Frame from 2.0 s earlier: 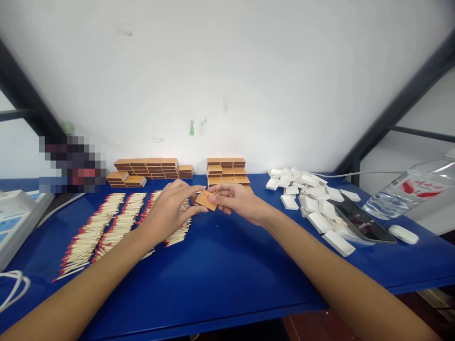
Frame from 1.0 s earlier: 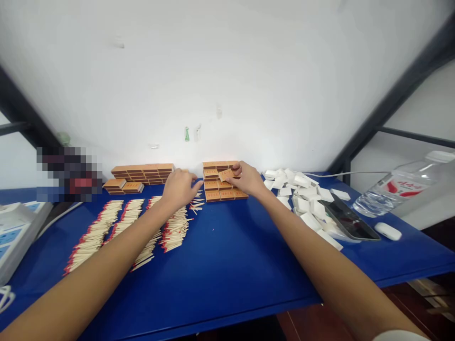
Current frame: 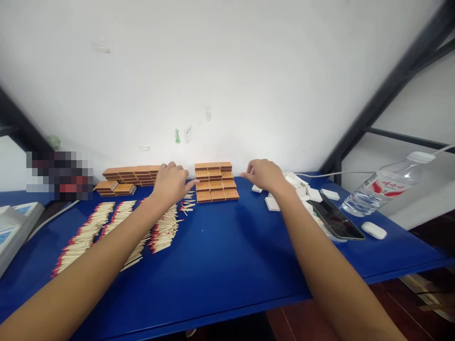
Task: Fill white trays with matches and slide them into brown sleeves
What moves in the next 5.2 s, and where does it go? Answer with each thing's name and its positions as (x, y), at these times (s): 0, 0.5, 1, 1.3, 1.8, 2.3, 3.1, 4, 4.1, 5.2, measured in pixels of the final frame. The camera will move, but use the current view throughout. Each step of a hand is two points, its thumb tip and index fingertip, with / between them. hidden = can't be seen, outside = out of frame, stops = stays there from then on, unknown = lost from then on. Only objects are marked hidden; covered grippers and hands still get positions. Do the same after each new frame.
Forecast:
white matchbox tray: hidden (252, 185) (195, 236) (198, 247) (197, 243) (197, 236) (196, 238) (195, 235) stops
small bunch of red-tipped matches: hidden hidden (186, 206) (188, 207) (201, 214) (201, 216) (199, 218) (203, 214) (204, 214) (199, 215)
left hand: (199, 180)/(186, 185) (169, 202)/(167, 202) (188, 250)/(192, 230) (190, 257)/(187, 244) (191, 253)/(185, 244) (192, 246)/(186, 238) (191, 247)/(185, 238) (191, 244)/(185, 235) stops
right hand: (241, 177)/(246, 177) (244, 193)/(244, 195) (202, 224)/(198, 226) (189, 212)/(192, 209) (208, 212)/(211, 215) (207, 214)/(212, 219) (204, 218)/(208, 221) (213, 214)/(217, 213) (213, 214)/(217, 215) (207, 213)/(209, 217)

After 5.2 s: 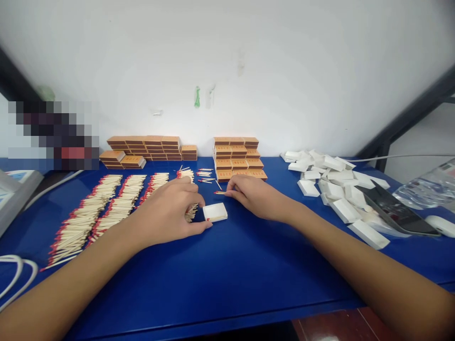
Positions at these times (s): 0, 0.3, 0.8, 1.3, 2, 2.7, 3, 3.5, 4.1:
white matchbox tray: (215, 212) (215, 213) (215, 213) (218, 219) (222, 226) (222, 226) (221, 225) (220, 225) (214, 219)
small bunch of red-tipped matches: (221, 193) (216, 212) (216, 216) (218, 222) (222, 230) (222, 229) (221, 229) (220, 229) (214, 222)
left hand: (210, 223)/(200, 214) (210, 220)/(201, 213) (209, 223)/(200, 215) (211, 229)/(201, 220) (214, 237)/(206, 227) (213, 237)/(207, 226) (214, 235)/(206, 226) (212, 234)/(204, 227) (206, 228)/(198, 221)
right hand: (228, 192)/(231, 197) (222, 207)/(226, 210) (221, 208)/(224, 212) (214, 186)/(222, 195) (204, 181)/(207, 183) (200, 180)/(206, 182) (205, 181)/(209, 178) (210, 181)/(211, 180) (208, 183)/(213, 185)

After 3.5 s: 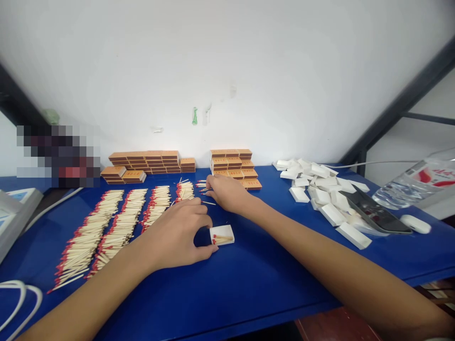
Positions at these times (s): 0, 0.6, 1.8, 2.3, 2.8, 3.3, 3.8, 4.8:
white matchbox tray: (222, 235) (216, 229) (207, 216) (215, 226) (216, 229) (216, 229) (215, 229) (212, 217)
small bunch of red-tipped matches: (205, 191) (206, 197) (210, 214) hidden hidden hidden hidden hidden
small bunch of red-tipped matches: hidden hidden (204, 186) (203, 186) (203, 185) (202, 189) (204, 191) (216, 196)
left hand: (215, 245)/(207, 238) (209, 239)/(201, 232) (201, 223)/(190, 223) (209, 236)/(200, 230) (209, 239)/(198, 234) (209, 240)/(199, 233) (208, 239)/(200, 232) (205, 225)/(200, 219)
right hand: (210, 192)/(210, 191) (207, 194)/(212, 196) (222, 212)/(216, 215) (209, 187)/(207, 185) (205, 184)/(206, 185) (209, 186)/(207, 189) (210, 195)/(212, 195) (219, 192)/(226, 195)

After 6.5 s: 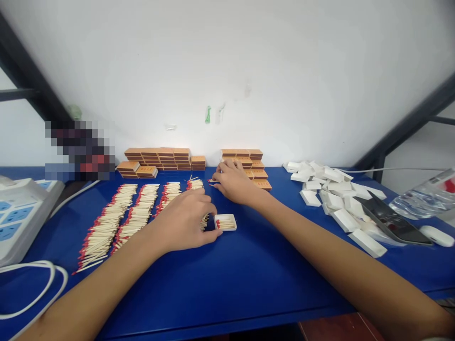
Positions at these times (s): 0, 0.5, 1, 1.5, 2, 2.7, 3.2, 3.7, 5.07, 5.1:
white matchbox tray: (225, 223) (225, 223) (225, 222) (225, 222) (223, 219) (218, 204) (221, 208) (224, 222) (207, 188) (208, 188)
small bunch of red-tipped matches: (213, 182) (214, 185) (213, 188) (214, 190) (214, 193) (220, 190) (219, 187) (217, 188) hidden hidden
left hand: (220, 230)/(209, 226) (219, 230)/(208, 227) (219, 230)/(208, 226) (218, 230)/(209, 225) (217, 226)/(211, 219) (212, 212)/(205, 207) (217, 215)/(209, 210) (219, 230)/(212, 221) (203, 193)/(196, 189) (203, 193)/(196, 189)
right hand: (214, 184)/(215, 181) (216, 183)/(216, 183) (214, 185)/(218, 186) (214, 187)/(218, 188) (216, 190)/(219, 188) (224, 191)/(230, 194) (222, 186)/(223, 187) (218, 184)/(218, 183) (194, 244)/(200, 240) (194, 244)/(200, 241)

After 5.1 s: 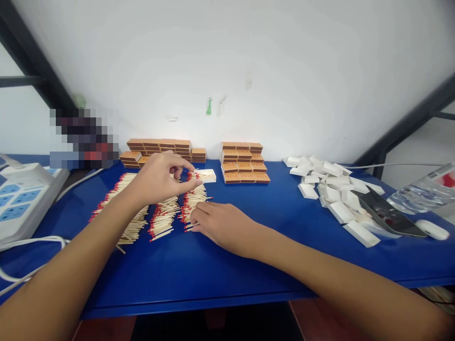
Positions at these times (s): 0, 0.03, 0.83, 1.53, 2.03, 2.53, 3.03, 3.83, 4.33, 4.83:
white matchbox tray: (205, 176) (206, 176) (206, 182) (206, 181) (205, 182) (212, 187) (216, 189) (217, 186) stops
small bunch of red-tipped matches: (191, 227) (190, 228) (193, 225) (189, 231) (191, 230) (224, 177) (220, 182) (219, 178) (215, 178) (217, 182)
left hand: (201, 181)/(194, 177) (201, 181)/(195, 177) (202, 186)/(195, 181) (202, 186)/(195, 181) (201, 186)/(195, 181) (207, 194)/(203, 184) (212, 197)/(208, 187) (214, 195)/(210, 183) stops
right hand: (191, 229)/(198, 227) (191, 229)/(198, 227) (197, 225)/(203, 225) (192, 230)/(199, 228) (197, 226)/(202, 225) (228, 175)/(230, 179) (223, 180)/(224, 183) (224, 177)/(225, 180) (223, 177)/(222, 181) (219, 175)/(222, 178)

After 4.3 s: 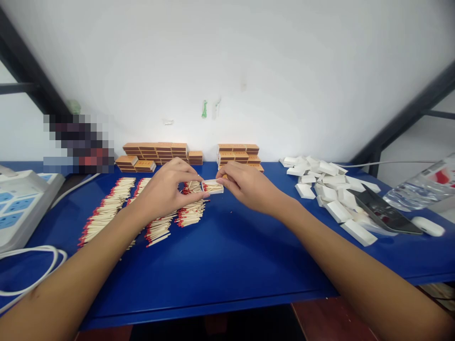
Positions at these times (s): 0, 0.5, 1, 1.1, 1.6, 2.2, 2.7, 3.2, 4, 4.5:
white matchbox tray: (213, 187) (216, 187) (212, 193) (212, 194) (202, 179) stops
left hand: (210, 195)/(207, 185) (212, 197)/(209, 184) (213, 202)/(210, 191) (214, 202)/(209, 193) (199, 185)/(193, 178) (200, 187)/(195, 179) (201, 188)/(195, 180) stops
right hand: (220, 179)/(219, 184) (215, 177)/(219, 181) (207, 188)/(212, 193) (207, 186)/(212, 193) (193, 228)/(195, 226) (193, 227)/(197, 229) (198, 227)/(202, 231) (194, 235)/(197, 235) (194, 237)/(196, 235) (189, 236)/(193, 230)

